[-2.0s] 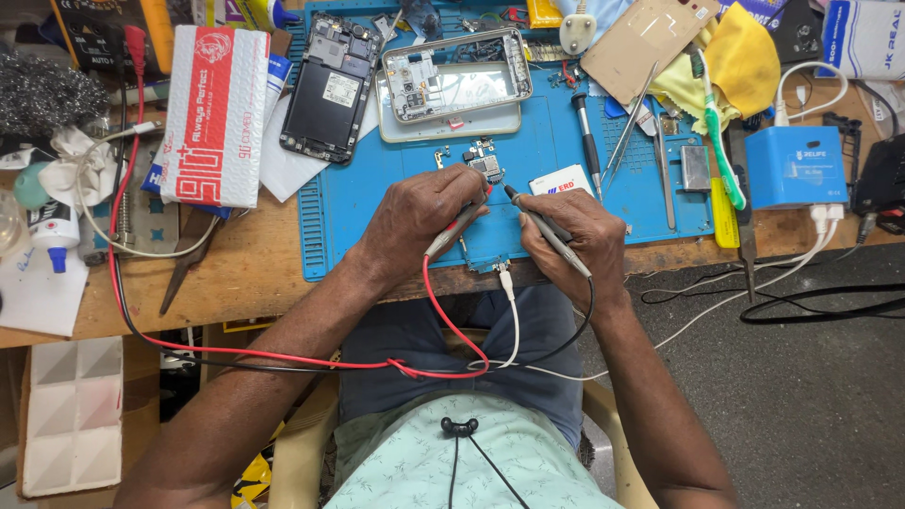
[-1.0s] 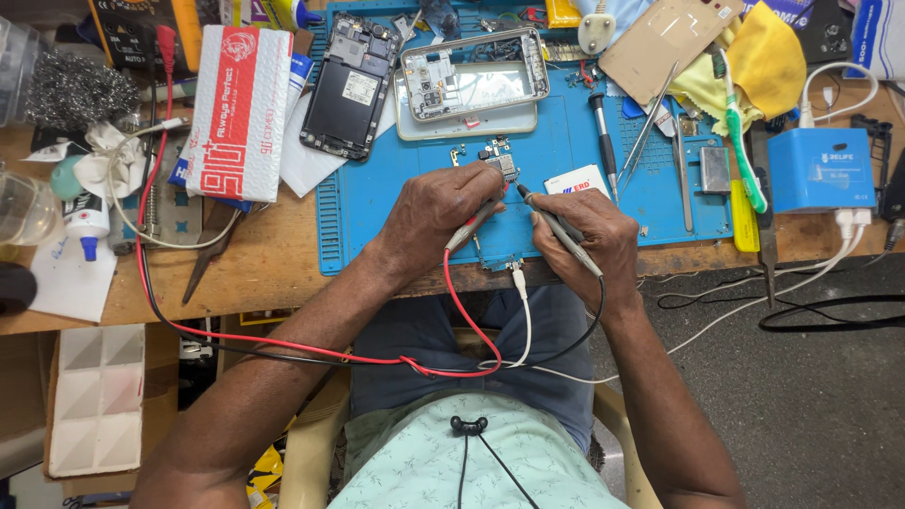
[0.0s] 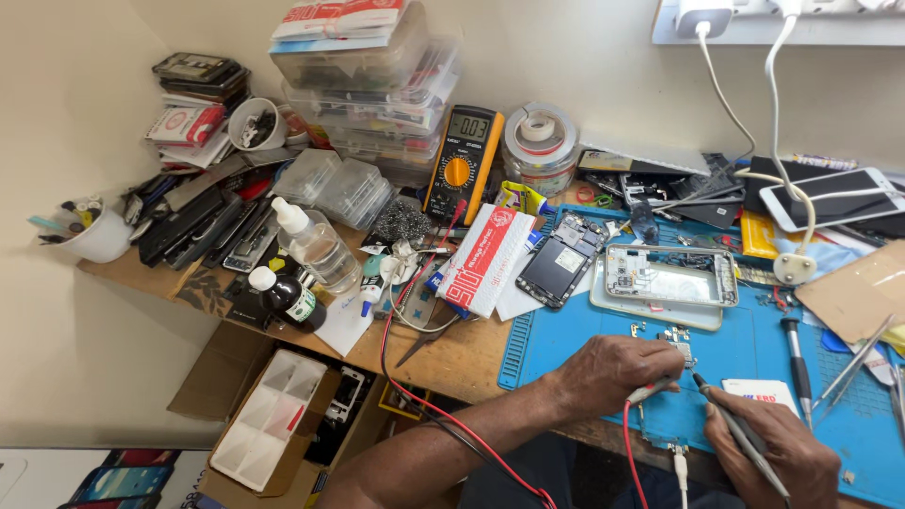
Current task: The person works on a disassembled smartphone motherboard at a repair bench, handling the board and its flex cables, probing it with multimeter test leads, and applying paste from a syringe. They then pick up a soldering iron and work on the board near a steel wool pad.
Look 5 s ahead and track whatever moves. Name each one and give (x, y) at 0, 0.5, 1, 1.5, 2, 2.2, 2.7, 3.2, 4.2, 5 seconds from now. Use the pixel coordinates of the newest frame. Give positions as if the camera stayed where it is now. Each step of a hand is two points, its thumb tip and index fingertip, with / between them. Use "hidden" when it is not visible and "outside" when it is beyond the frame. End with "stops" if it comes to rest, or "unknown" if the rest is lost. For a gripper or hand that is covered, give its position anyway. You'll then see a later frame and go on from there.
red multimeter probe: (649, 389) (636, 402) (637, 402) (557, 452) (597, 375) (607, 368) (546, 403) (562, 436) (620, 470) (660, 483)
black multimeter probe: (742, 438) (749, 454) (767, 461) outside outside outside (800, 380) (723, 343) outside (865, 335)
blue phone motherboard: (676, 351) (676, 351) (676, 351) (676, 351) (676, 351) (672, 379) outside (621, 430) hidden hidden
white USB cable: (683, 484) (683, 484) (683, 484) (683, 484) outside outside outside (812, 427) (771, 370) (742, 266)
left hand: (678, 393)/(675, 370) (664, 393)/(680, 374) (677, 400)/(669, 380) (600, 427)/(612, 420) (629, 356)/(655, 341) (649, 354)/(669, 335) (602, 380)/(617, 367) (613, 423)/(631, 391) (626, 435)/(654, 423) (660, 444)/(667, 417)
right hand: (710, 416)/(717, 389) (721, 429)/(726, 404) (733, 433)/(738, 414) (679, 503)/(703, 487) outside outside (810, 369)/(830, 376) (736, 339)/(724, 320) outside (816, 316)/(844, 321)

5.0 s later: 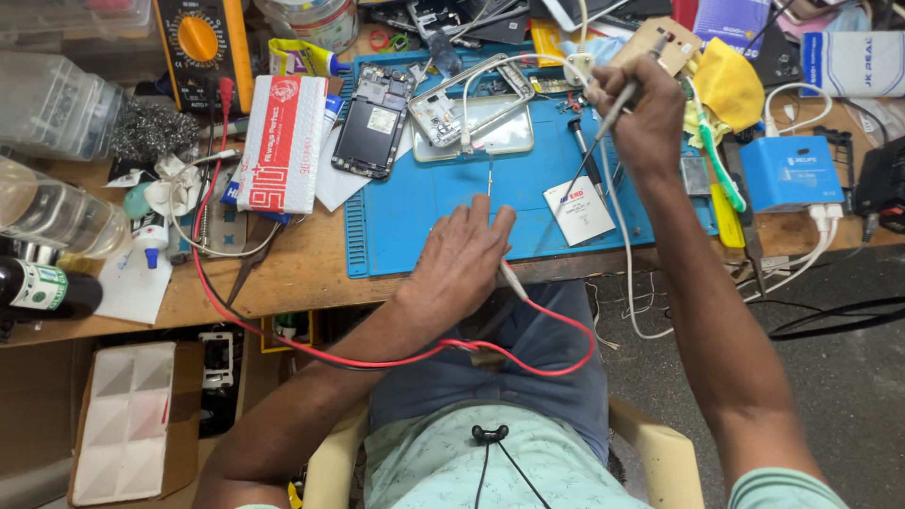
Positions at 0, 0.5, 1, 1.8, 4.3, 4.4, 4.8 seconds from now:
red multimeter probe: (509, 276) (480, 272) (417, 244) (486, 290) (393, 423) (369, 474) (277, 312)
black multimeter probe: (625, 96) (547, 236) (577, 241) (579, 222) hidden hidden (664, 239)
blue phone motherboard: hidden hidden (497, 245) (522, 240) (501, 277) stops
white USB cable: (530, 58) (551, 71) (618, 139) (660, 181) (431, 97) stops
left hand: (503, 246)/(502, 220) (502, 250)/(494, 233) (455, 215)/(447, 199) (518, 247)/(507, 236) (462, 415)/(455, 412) (432, 417)/(426, 405) (286, 276)/(264, 251)
right hand: (593, 93)/(611, 89) (518, 218)/(535, 209) (543, 228)/(563, 220) (559, 210)/(576, 209) unknown

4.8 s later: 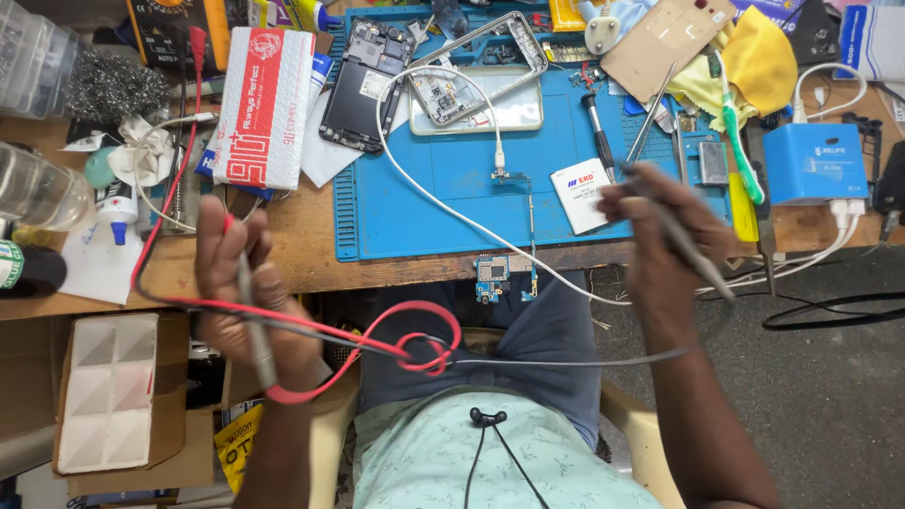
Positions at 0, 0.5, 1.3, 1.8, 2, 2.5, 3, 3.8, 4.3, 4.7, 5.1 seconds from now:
red multimeter probe: (253, 314) (442, 212) (455, 216) (428, 190) (429, 197) (428, 199) (425, 200) (400, 144) (392, 120) (379, 145) (435, 199)
black multimeter probe: (684, 243) (572, 220) (561, 213) (536, 156) (539, 142) (557, 125) (554, 109) (557, 196) (559, 203) (547, 191) (590, 204)
white USB cable: (430, 68) (430, 68) (430, 68) (430, 68) (430, 68) (430, 68) (430, 68) (438, 65) (449, 87) (451, 89) (445, 82)
silver phone mid-frame: (477, 69) (477, 69) (477, 69) (480, 60) (476, 53) (498, 26) stops
left hand: (263, 274)/(237, 244) (477, 204)/(475, 170) (483, 202)/(474, 182) (448, 169)/(448, 153) (452, 180)/(451, 164) (454, 183)/(448, 165) (448, 180)/(446, 155) (435, 119)/(431, 90) (420, 97)/(418, 74) (416, 112)/(410, 76) (472, 190)/(474, 167)
right hand: (637, 195)/(643, 169) (528, 201)/(531, 178) (519, 198)/(524, 175) (521, 132)/(523, 117) (521, 121)/(525, 109) (538, 88)/(540, 85) (531, 78)/(540, 60) (526, 187)/(532, 149) (531, 193)/(534, 159) (525, 179)/(528, 148) (559, 171)/(555, 131)

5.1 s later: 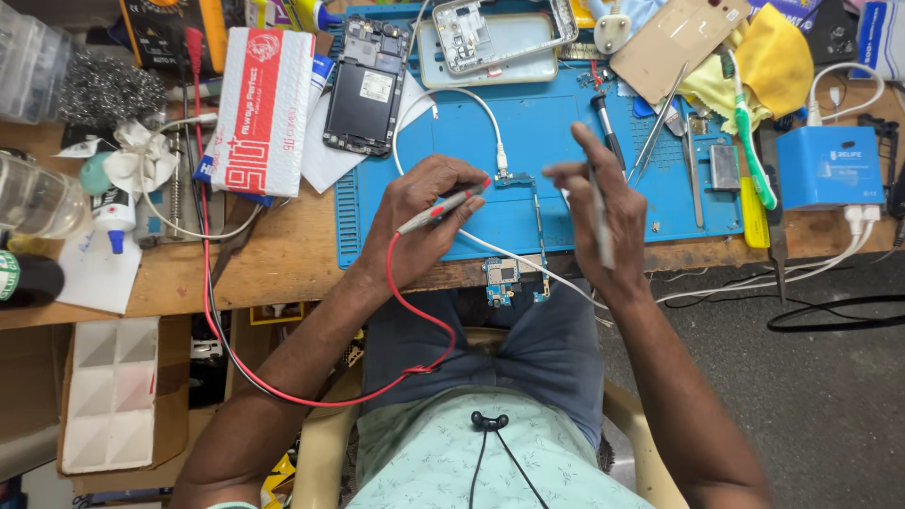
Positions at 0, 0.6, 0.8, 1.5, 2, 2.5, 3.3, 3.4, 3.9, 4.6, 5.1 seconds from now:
red multimeter probe: (441, 209) (462, 208) (462, 208) (465, 207) (471, 217) (475, 221) (476, 215) (479, 213) (477, 210) (466, 211) (471, 215)
black multimeter probe: (600, 215) (575, 219) (570, 214) (564, 213) (554, 220) (551, 225) (550, 221) (548, 217) (548, 220) (560, 221) (558, 224)
left hand: (479, 200)/(482, 178) (491, 194)/(486, 177) (490, 194)/(485, 174) (489, 192)/(486, 169) (493, 195)/(488, 175) (499, 197)/(487, 180) (494, 205)/(488, 177) (497, 196)/(490, 177) (494, 211)/(485, 177) (493, 192)/(484, 173) (497, 192)/(485, 175)
right hand: (568, 180)/(565, 140) (534, 199)/(535, 183) (531, 195)/(532, 180) (526, 194)/(528, 177) (521, 201)/(524, 181) (519, 203)/(524, 184) (516, 199)/(521, 176) (515, 200)/(521, 177) (515, 204)/(518, 176) (524, 195)/(527, 179) (523, 198)/(527, 182)

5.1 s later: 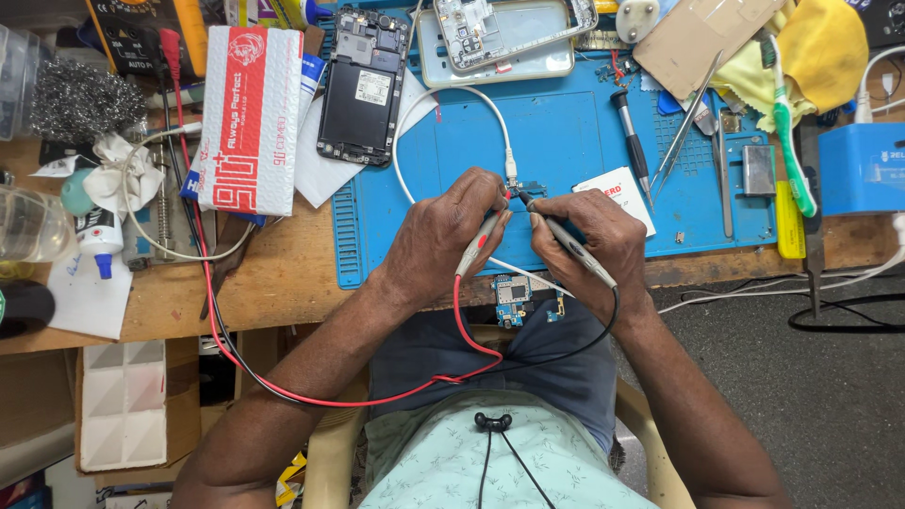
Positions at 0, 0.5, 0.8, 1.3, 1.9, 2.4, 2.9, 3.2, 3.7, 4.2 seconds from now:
red multimeter probe: (481, 242) (481, 243) (484, 246) (485, 246) (486, 241) (431, 325) (441, 289) (452, 298) (449, 284) (453, 287)
black multimeter probe: (575, 249) (573, 251) (568, 254) (566, 254) (565, 248) (645, 308) (613, 269) (600, 271) (590, 256) (589, 258)
left hand: (510, 215)/(496, 199) (510, 216)/(497, 198) (510, 217)/(495, 202) (505, 218)/(497, 201) (504, 228)/(497, 199) (497, 302)/(481, 280) (489, 298)/(481, 279) (491, 301)/(481, 284) (492, 291)/(480, 272) (492, 292)/(483, 277)
right hand: (537, 220)/(541, 203) (533, 222)/(539, 205) (528, 224)/(535, 207) (527, 224)/(532, 204) (529, 217)/(534, 202) (597, 279)/(606, 260) (545, 279)/(545, 271) (537, 276)/(539, 272) (526, 267)/(532, 264) (528, 266)/(532, 265)

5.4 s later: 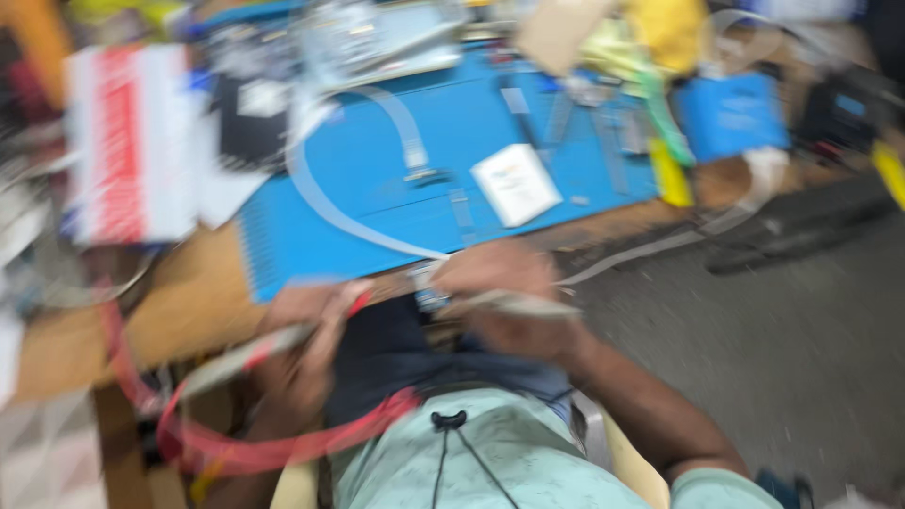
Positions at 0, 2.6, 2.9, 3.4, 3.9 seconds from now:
golden yellow cloth: (665, 31) (665, 31) (666, 29) outside outside
right hand: (450, 304)/(442, 289) (820, 152)/(840, 130) (697, 66)/(720, 25) outside (652, 44)/(650, 33)

